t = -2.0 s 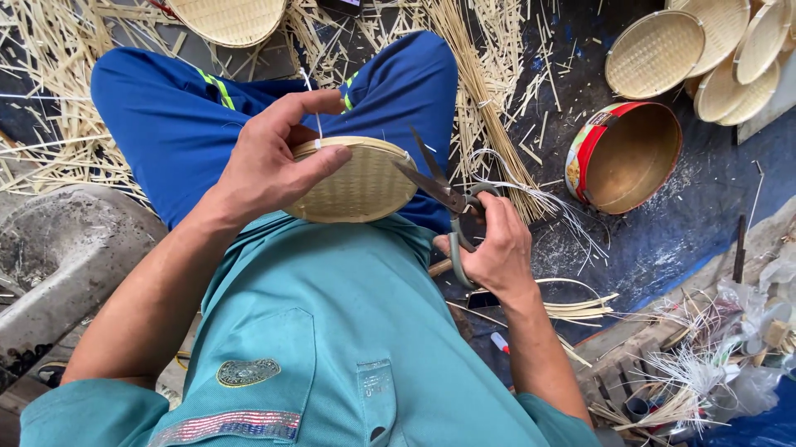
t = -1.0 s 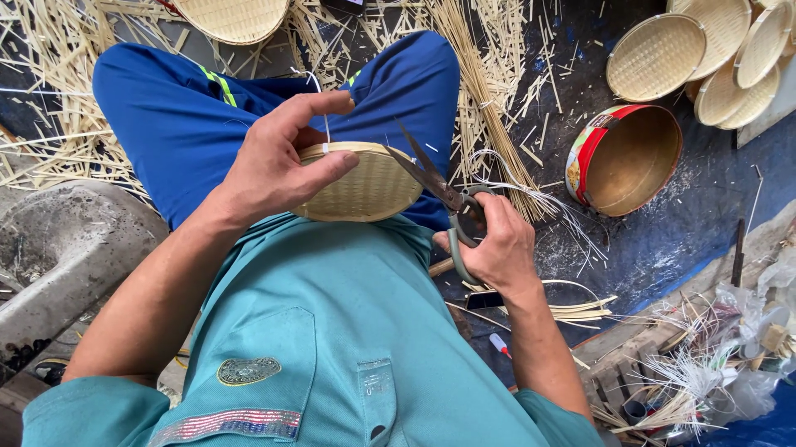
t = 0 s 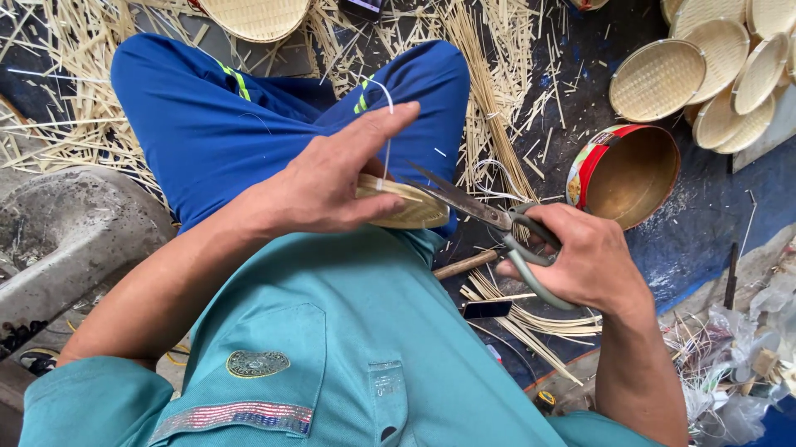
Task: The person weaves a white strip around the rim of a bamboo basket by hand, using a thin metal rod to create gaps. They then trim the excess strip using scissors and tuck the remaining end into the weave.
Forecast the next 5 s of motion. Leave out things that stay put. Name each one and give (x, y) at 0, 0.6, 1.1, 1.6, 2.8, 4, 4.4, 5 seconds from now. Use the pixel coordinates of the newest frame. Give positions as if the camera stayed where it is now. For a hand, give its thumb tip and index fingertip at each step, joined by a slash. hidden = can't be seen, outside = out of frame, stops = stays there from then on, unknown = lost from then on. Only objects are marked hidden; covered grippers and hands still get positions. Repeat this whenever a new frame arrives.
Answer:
round woven bamboo basket: (392, 205) (391, 162) (412, 145) (421, 150) (420, 138) (427, 139) (426, 141) (380, 190)
large grey-handled scissors: (500, 221) (509, 241) (431, 232) (458, 254) (452, 273) (487, 266) hidden hidden
thin white binding strip: (389, 112) (344, 104) (317, 100) (343, 126) (337, 142) (345, 140) hidden hidden
left hand: (392, 206)/(412, 106) (371, 142)/(374, 100) (349, 154)/(346, 139) (371, 197)/(386, 191) (400, 204)/(395, 196) (402, 207)/(402, 192) (397, 163)/(403, 145) (350, 149)/(358, 140)
right hand: (500, 273)/(523, 225) (481, 271)/(504, 234) (423, 254)/(442, 254) (454, 278)/(454, 276) (485, 295)/(446, 312) (464, 276)/(458, 279) (450, 241)/(451, 237) (433, 172)/(429, 153)

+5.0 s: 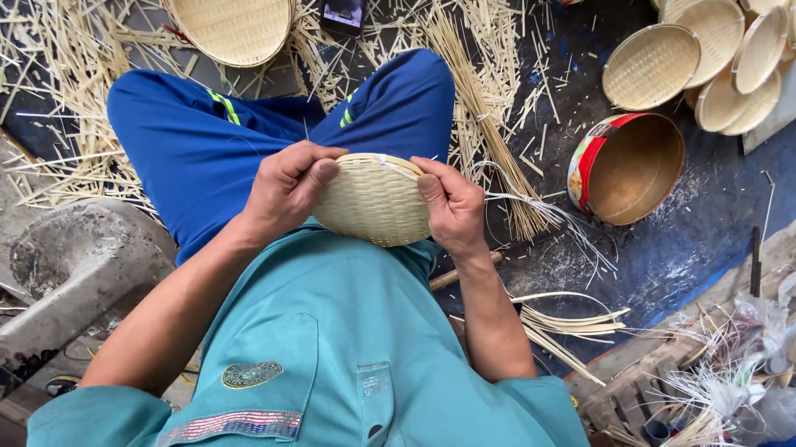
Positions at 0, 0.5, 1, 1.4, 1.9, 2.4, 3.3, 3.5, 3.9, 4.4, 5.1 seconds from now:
round woven bamboo basket: (371, 199) (345, 193) (332, 194) (325, 179) (338, 155) (338, 192) (318, 171) (321, 158) (340, 159) (352, 164) (355, 168)
thin white binding strip: hidden hidden hidden hidden hidden hidden (270, 126) (270, 124) (272, 118) (274, 111) (285, 111)
left hand: (336, 161)/(344, 152) (329, 165)/(332, 144) (319, 167)/(319, 148) (285, 148)/(288, 133) (258, 130)/(259, 106) (321, 161)/(320, 149) (234, 111)/(271, 117) (247, 113)/(289, 120) (267, 125)/(288, 115) (304, 139)/(311, 114) (312, 151)/(319, 126)
right hand: (419, 176)/(415, 158) (382, 175)/(375, 151) (368, 175)/(359, 151) (375, 159)/(363, 138) (395, 148)/(385, 120) (366, 168)/(353, 146) (339, 220)/(330, 195) (339, 230)/(321, 220) (413, 147)/(401, 128) (353, 139)/(346, 135) (336, 135)/(328, 135)

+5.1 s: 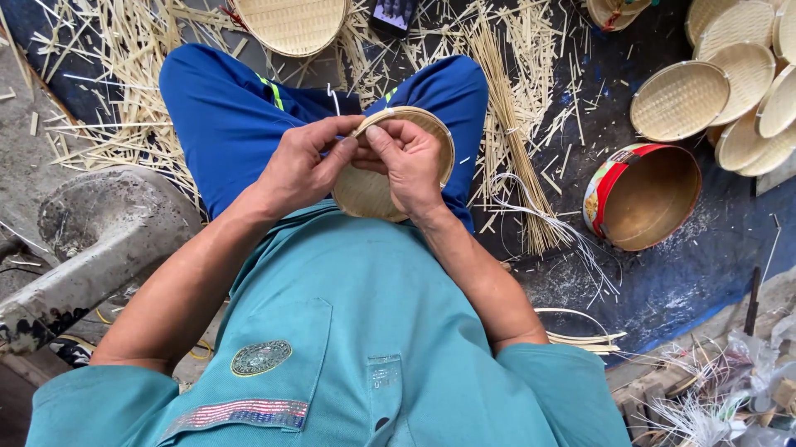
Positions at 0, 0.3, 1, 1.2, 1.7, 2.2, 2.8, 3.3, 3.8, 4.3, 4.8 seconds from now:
round woven bamboo basket: (391, 165) (389, 166) (392, 167) (392, 166) (393, 166) (394, 166) (370, 161) (350, 160) (352, 151) (337, 164) (338, 159)
thin white binding strip: (335, 99) (334, 107) (344, 102) (341, 102) (337, 102) (328, 100) (313, 95) (312, 79) (295, 72) (302, 71) (308, 70)
left hand: (354, 142)/(364, 119) (356, 146)/(365, 123) (357, 141)/(368, 126) (360, 139)/(364, 120) (356, 138)/(362, 122) (348, 145)/(360, 119) (318, 139)/(326, 122) (326, 104)/(336, 96) (309, 107)/(325, 95) (336, 114)/(344, 109) (326, 105)/(331, 100)
right hand: (377, 130)/(368, 128) (377, 130)/(369, 132) (383, 129)/(372, 132) (381, 130)/(376, 134) (373, 132)/(371, 133) (372, 131)/(373, 131) (407, 136)/(406, 125) (378, 101)/(371, 99) (387, 101)/(377, 96) (360, 113)/(353, 109) (358, 108)/(359, 91)

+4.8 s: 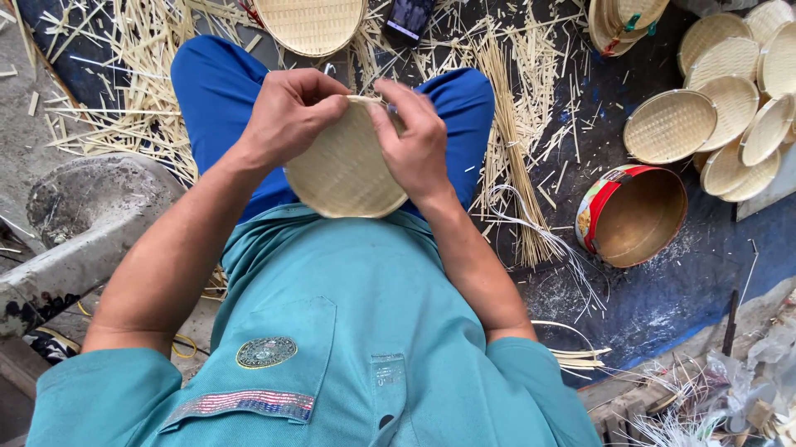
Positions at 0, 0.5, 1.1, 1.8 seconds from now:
round woven bamboo basket: (350, 158) (383, 163) stops
thin white binding strip: (327, 68) (332, 93) (344, 90) hidden
left hand: (342, 104)/(347, 100) (355, 122)/(356, 117) (363, 126)/(363, 117) (362, 128)/(373, 117)
right hand: (374, 109)/(376, 93) (379, 122)/(367, 123) stops

